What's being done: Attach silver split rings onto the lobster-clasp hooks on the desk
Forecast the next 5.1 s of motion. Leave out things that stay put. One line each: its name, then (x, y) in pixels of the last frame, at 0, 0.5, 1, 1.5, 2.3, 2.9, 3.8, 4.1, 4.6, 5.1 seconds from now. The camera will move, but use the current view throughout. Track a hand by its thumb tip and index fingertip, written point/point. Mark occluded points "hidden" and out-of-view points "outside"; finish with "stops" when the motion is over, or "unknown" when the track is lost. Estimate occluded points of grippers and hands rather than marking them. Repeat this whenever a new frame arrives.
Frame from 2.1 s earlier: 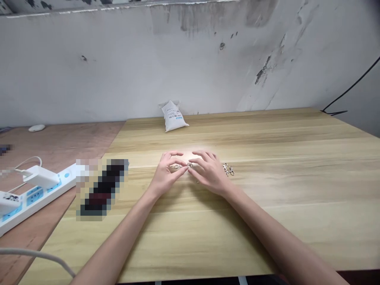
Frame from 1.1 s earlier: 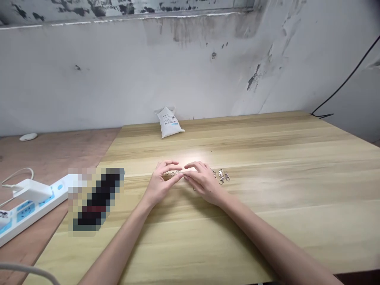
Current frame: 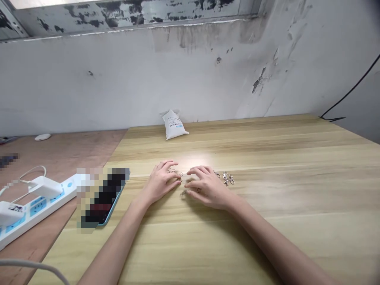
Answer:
silver lobster-clasp hook: hidden (198, 187) (193, 184) (193, 177) (193, 175) (189, 180) (192, 180) (191, 180) stops
left hand: (179, 180)/(181, 179) (183, 180)/(183, 182) (182, 177)/(184, 178) (185, 181)/(185, 183) (184, 179)/(186, 179) (186, 180)/(189, 183) (190, 183)/(193, 183) (189, 182)/(191, 183) (189, 180)/(190, 180) (181, 174)/(183, 175)
right hand: (189, 190)/(187, 188) (200, 187)/(198, 188) (198, 181)/(198, 187) (197, 178)/(195, 180) (197, 177)/(195, 178) (191, 181)/(192, 183) (192, 177)/(194, 177) (190, 179)/(193, 179) (192, 179)/(194, 178) (193, 182)/(195, 184)

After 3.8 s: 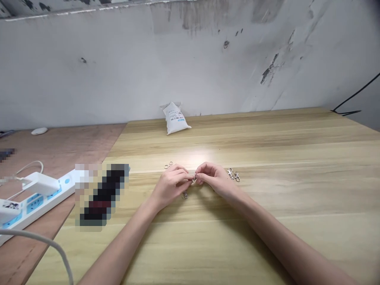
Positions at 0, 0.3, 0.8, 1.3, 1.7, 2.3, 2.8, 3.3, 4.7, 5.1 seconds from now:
silver split ring: (192, 179) (192, 178) (191, 178) (189, 174) (188, 171) (188, 172) stops
left hand: (192, 180)/(196, 181) (191, 179)/(194, 180) (191, 177)/(192, 177) (183, 171)/(185, 171) (184, 172)/(184, 175) (186, 173)/(185, 178) stops

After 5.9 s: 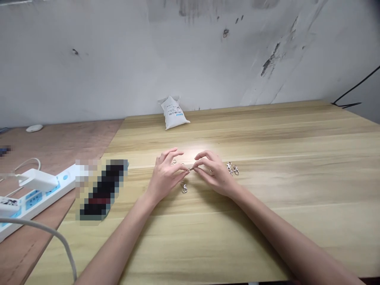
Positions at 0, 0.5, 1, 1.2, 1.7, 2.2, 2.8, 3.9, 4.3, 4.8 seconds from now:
silver lobster-clasp hook: (192, 169) (190, 174) (190, 170) (188, 169) (191, 167) (191, 174) (193, 175) (191, 174) (189, 171) (172, 188)
left hand: (187, 170)/(187, 172) (190, 175)/(188, 175) (185, 167)/(185, 170) (185, 164)/(184, 168) (188, 167)/(189, 171) (188, 174)/(193, 173) (191, 176)/(194, 176) (189, 174)/(190, 175) (184, 167)/(184, 168) (181, 174)/(182, 175)
right hand: (196, 168)/(193, 170) (195, 172)/(192, 174) (195, 171)/(194, 174) (193, 173)/(193, 175) (193, 169)/(191, 172) (191, 175)/(192, 180) (192, 175)/(192, 176) (193, 174)/(192, 174) (195, 171)/(194, 168) (216, 181)/(224, 181)

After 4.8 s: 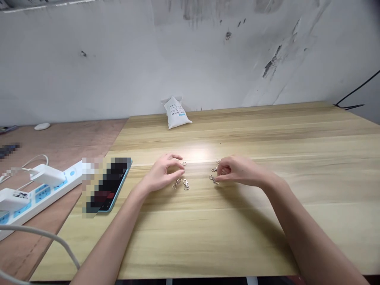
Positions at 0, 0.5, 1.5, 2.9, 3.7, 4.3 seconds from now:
silver lobster-clasp hook: (213, 180) (211, 182) (199, 170) (192, 169) (191, 170) hidden
silver split ring: (184, 164) (186, 165) (190, 167) (190, 169) hidden hidden
left hand: (183, 172)/(184, 173) (183, 165)/(183, 167) (185, 167)/(191, 169) (188, 169)/(187, 170) (190, 169)/(190, 171) (191, 168)/(190, 164)
right hand: (218, 179)/(225, 180) (221, 186)/(223, 189) (201, 171)/(202, 176) (197, 170)/(195, 172) (191, 175)/(191, 167) (192, 171)/(189, 170)

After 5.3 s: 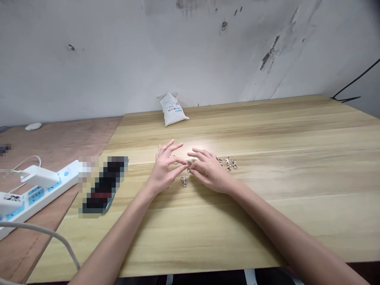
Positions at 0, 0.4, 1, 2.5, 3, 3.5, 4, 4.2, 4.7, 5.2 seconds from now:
silver lobster-clasp hook: (190, 165) (189, 165) (182, 172) stops
silver lobster-clasp hook: hidden hidden (212, 165) (193, 162) (191, 165) (189, 165) (191, 163) (189, 165) stops
left hand: (186, 165)/(187, 167) (183, 164)/(184, 168) (183, 173)/(181, 174) (180, 163)/(184, 163) (183, 164)/(187, 164) (185, 166)/(184, 168) (186, 168)/(186, 170) (186, 166)/(185, 168) (189, 165)/(188, 167) (186, 165)/(186, 162)
right hand: (193, 171)/(191, 173) (196, 166)/(195, 169) (211, 154)/(209, 157) (196, 162)/(193, 163) (193, 165)/(191, 167) (192, 164)/(191, 166) (194, 161)/(193, 162) (191, 165)/(190, 157) (189, 166)/(185, 166) (190, 165)/(187, 167)

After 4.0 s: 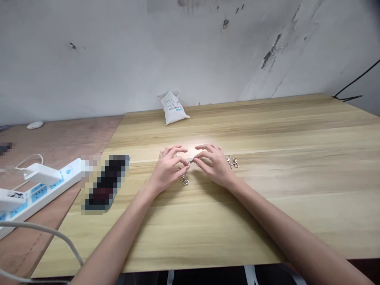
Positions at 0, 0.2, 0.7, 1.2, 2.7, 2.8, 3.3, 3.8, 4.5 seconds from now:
silver lobster-clasp hook: hidden hidden hidden hidden hidden hidden (218, 159) (202, 161) (193, 162)
silver split ring: hidden hidden hidden hidden hidden hidden (174, 155) (184, 161) (186, 162)
left hand: (187, 166)/(187, 168) (187, 164)/(186, 166) (190, 163)/(189, 165) (188, 163)/(187, 160) (178, 164)/(179, 154) (174, 162)/(174, 156) (174, 159)/(172, 163) (184, 162)/(183, 163) (186, 164)/(187, 164)
right hand: (196, 159)/(194, 161) (193, 163)/(191, 155) (190, 164)/(186, 164) (191, 163)/(188, 165) (195, 169)/(194, 170) (204, 161)/(202, 161) (219, 161)/(223, 163) (206, 159)/(207, 164) (195, 163)/(194, 164)

